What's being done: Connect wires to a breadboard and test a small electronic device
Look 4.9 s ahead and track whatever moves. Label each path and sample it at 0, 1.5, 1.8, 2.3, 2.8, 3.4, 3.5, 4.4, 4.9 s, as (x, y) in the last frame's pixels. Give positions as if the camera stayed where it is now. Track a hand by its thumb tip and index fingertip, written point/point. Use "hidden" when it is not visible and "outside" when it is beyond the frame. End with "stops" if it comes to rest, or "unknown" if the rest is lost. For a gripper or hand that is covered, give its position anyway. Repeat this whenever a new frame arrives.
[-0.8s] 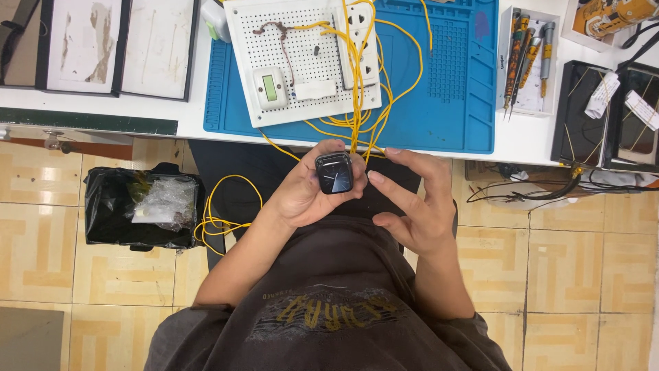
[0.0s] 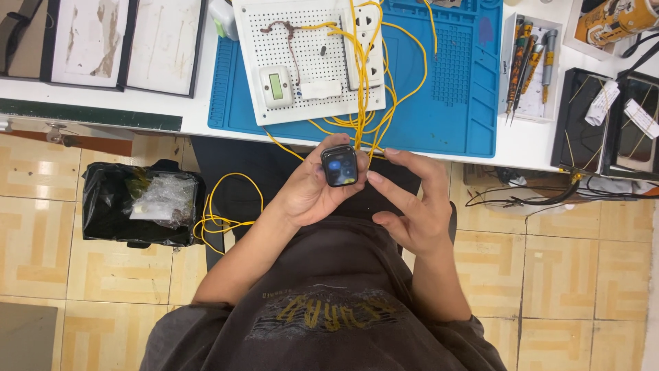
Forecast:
black smartwatch body: (340, 166) (346, 166) (352, 171) stops
left hand: (320, 167)/(347, 139) (328, 168)/(356, 137) (333, 171)/(360, 142) (337, 174)/(362, 145) (335, 172)/(361, 142) (336, 173)/(363, 145) (339, 175)/(364, 146) (340, 175)/(366, 142) (340, 177)/(367, 149)
right hand: (371, 221)/(370, 175) (362, 221)/(358, 181) (357, 212)/(356, 168) (362, 218)/(360, 174) (363, 219)/(360, 175) (356, 207)/(366, 176) (353, 200)/(362, 177) (357, 186)/(350, 177) (357, 182)/(347, 178)

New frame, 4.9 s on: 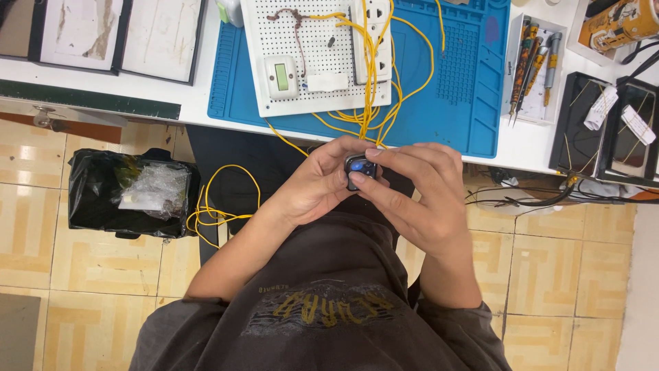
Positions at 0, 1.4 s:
right hand: (365, 181)/(355, 177) (366, 179)/(376, 149)

